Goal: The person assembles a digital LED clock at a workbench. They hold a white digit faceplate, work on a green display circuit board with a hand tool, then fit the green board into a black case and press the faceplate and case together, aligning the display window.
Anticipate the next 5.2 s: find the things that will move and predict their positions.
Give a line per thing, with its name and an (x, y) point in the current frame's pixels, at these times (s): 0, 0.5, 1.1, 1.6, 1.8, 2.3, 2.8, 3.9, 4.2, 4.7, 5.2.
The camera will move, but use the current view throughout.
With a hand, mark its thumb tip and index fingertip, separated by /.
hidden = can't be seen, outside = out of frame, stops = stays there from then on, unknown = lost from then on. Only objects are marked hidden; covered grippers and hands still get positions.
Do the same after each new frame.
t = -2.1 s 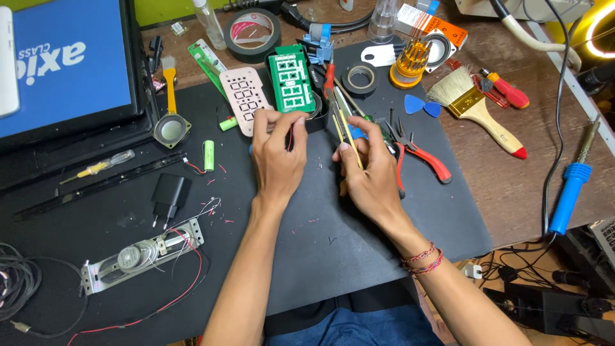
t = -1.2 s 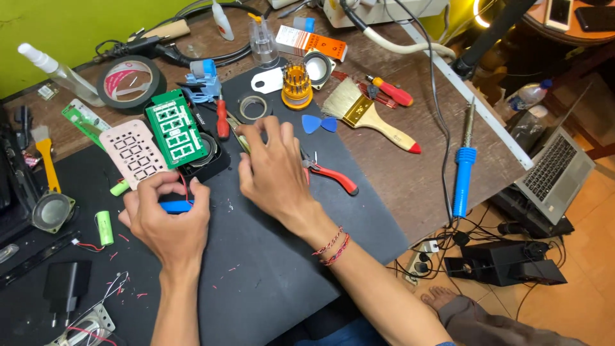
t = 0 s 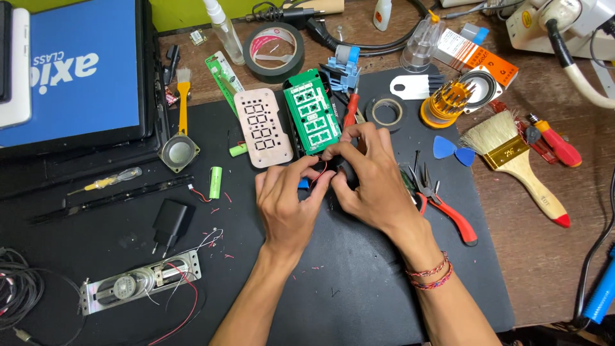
green display circuit board: (312, 115) (312, 115) (311, 122) (313, 126) (313, 126) (311, 126) (301, 133) (304, 137) stops
black clock case: (315, 125) (315, 125) (318, 126) (318, 131) (318, 131) (316, 130) (308, 137) stops
blue battery pack: (304, 184) (291, 184) hidden hidden hidden hidden (272, 193) stops
small round black speaker disc: (346, 173) (351, 166) (335, 114) (333, 110) (332, 108) (332, 104) hidden hidden hidden hidden hidden
left hand: (328, 173)/(315, 160) (322, 175)/(318, 161) (334, 179)/(321, 166) (332, 178)/(320, 166) (331, 177)/(318, 165) (322, 174)/(314, 165) (293, 184)/(285, 172) (290, 180)/(279, 167) (291, 181)/(282, 164) (291, 181)/(272, 156) (291, 181)/(278, 160)
right hand: (336, 175)/(330, 154) (349, 167)/(336, 146) (312, 133)/(311, 73) (308, 134)/(305, 83) (310, 132)/(309, 88) (304, 131)/(317, 78) (306, 140)/(321, 90) (317, 103)/(319, 94) (311, 108)/(320, 98) (315, 100)/(322, 98) (312, 109)/(325, 99)

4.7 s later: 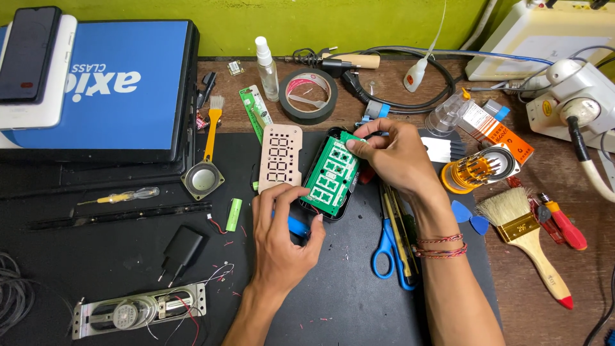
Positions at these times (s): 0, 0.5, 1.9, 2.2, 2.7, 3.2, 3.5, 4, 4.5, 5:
green display circuit board: (333, 175) (333, 175) (330, 174) (330, 173) (329, 174) (331, 172) (330, 173) (327, 188) stops
black clock case: (331, 176) (331, 176) (331, 175) (331, 174) (330, 175) (331, 174) (331, 175) (329, 192) stops
blue battery pack: (295, 225) (295, 224) (295, 223) (296, 226) (296, 226) (297, 226) (296, 227) (290, 228) (282, 227) (281, 227)
small round black speaker disc: hidden hidden hidden hidden (362, 125) (360, 119) (359, 115) (350, 116) stops
left hand: (317, 218)/(304, 192) (317, 218)/(308, 196) (317, 218)/(315, 201) (315, 219)/(313, 203) (316, 219)/(313, 201) (316, 217)/(313, 198) (319, 218)/(313, 199) (317, 231)/(300, 196) (308, 221)/(296, 194) (300, 215)/(283, 202)
right hand: (349, 142)/(355, 140) (344, 149)/(357, 141) (341, 164)/(351, 132) (339, 166)/(350, 136) (339, 168)/(355, 139) (339, 165)/(358, 136) (339, 167)/(359, 141) (343, 187)/(353, 144) (348, 184)/(355, 150) (355, 187)/(363, 165)

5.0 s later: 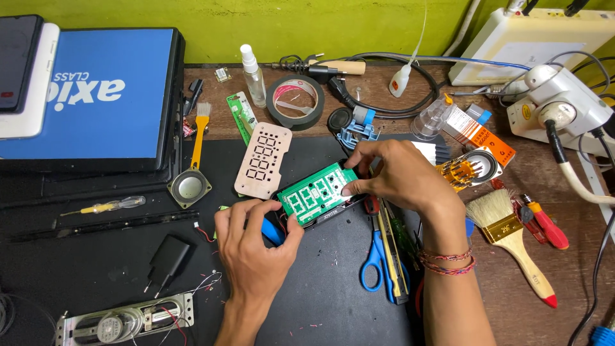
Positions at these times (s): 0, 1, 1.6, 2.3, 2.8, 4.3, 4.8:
left hand: (291, 220)/(274, 207) (292, 218)/(276, 198) (289, 215)/(279, 225) (292, 217)/(279, 230) (289, 212)/(267, 219) (291, 214)/(278, 186) (294, 214)/(281, 189)
right hand: (345, 191)/(353, 169) (351, 183)/(342, 160) (357, 199)/(342, 169) (354, 192)/(348, 169) (354, 192)/(349, 168) (356, 188)/(354, 167) (357, 188)/(355, 167)

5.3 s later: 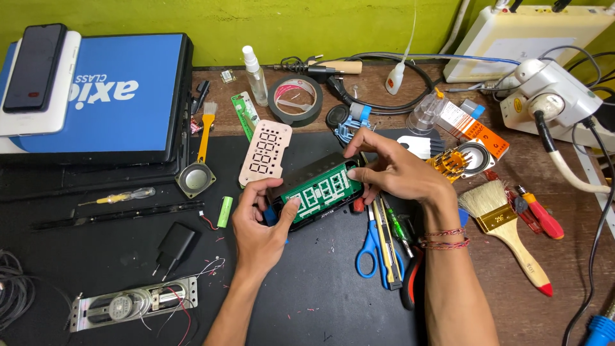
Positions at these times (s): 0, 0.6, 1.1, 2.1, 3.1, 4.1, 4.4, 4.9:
left hand: (298, 202)/(281, 183) (312, 198)/(288, 176) (312, 200)/(290, 178) (308, 200)/(287, 178) (298, 222)/(291, 181) (296, 211)/(289, 183) (300, 207)/(291, 182) (305, 202)/(293, 178)

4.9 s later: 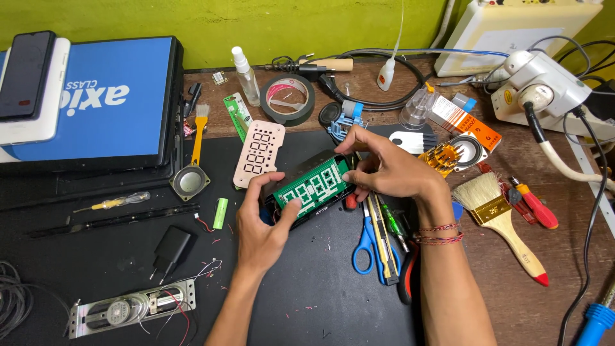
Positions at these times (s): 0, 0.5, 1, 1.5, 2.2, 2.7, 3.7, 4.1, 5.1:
left hand: (296, 202)/(284, 178) (304, 197)/(284, 177) (298, 189)/(280, 179) (293, 192)/(280, 182) (309, 203)/(273, 172) (293, 208)/(253, 192) (292, 199)/(274, 208) (292, 199)/(274, 209) (289, 193)/(268, 189)

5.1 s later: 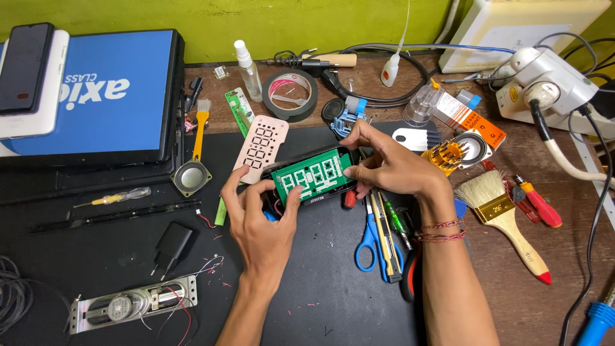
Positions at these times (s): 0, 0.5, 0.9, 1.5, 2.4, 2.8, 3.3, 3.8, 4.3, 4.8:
pinkish-white digit faceplate: (260, 149) (260, 149) (260, 149) (260, 149) (267, 149) (246, 153) (239, 156) stops
blue battery pack: (270, 216) (276, 227) (280, 236) (287, 251) stops
left hand: (295, 188)/(273, 184) (299, 189)/(277, 194) (298, 187)/(273, 189) (302, 193)/(269, 157) (312, 186)/(278, 164) (305, 186)/(277, 168) (298, 187)/(281, 167) (292, 189)/(278, 170) (286, 185)/(276, 172) (285, 185)/(275, 170)
right hand: (347, 172)/(349, 151) (348, 174)/(349, 150) (349, 175)/(351, 153) (351, 174)/(351, 151) (354, 172)/(353, 150) (357, 169)/(352, 147) (351, 177)/(349, 149) (349, 183)/(336, 156) (353, 180)/(335, 162) (332, 175)/(346, 159)

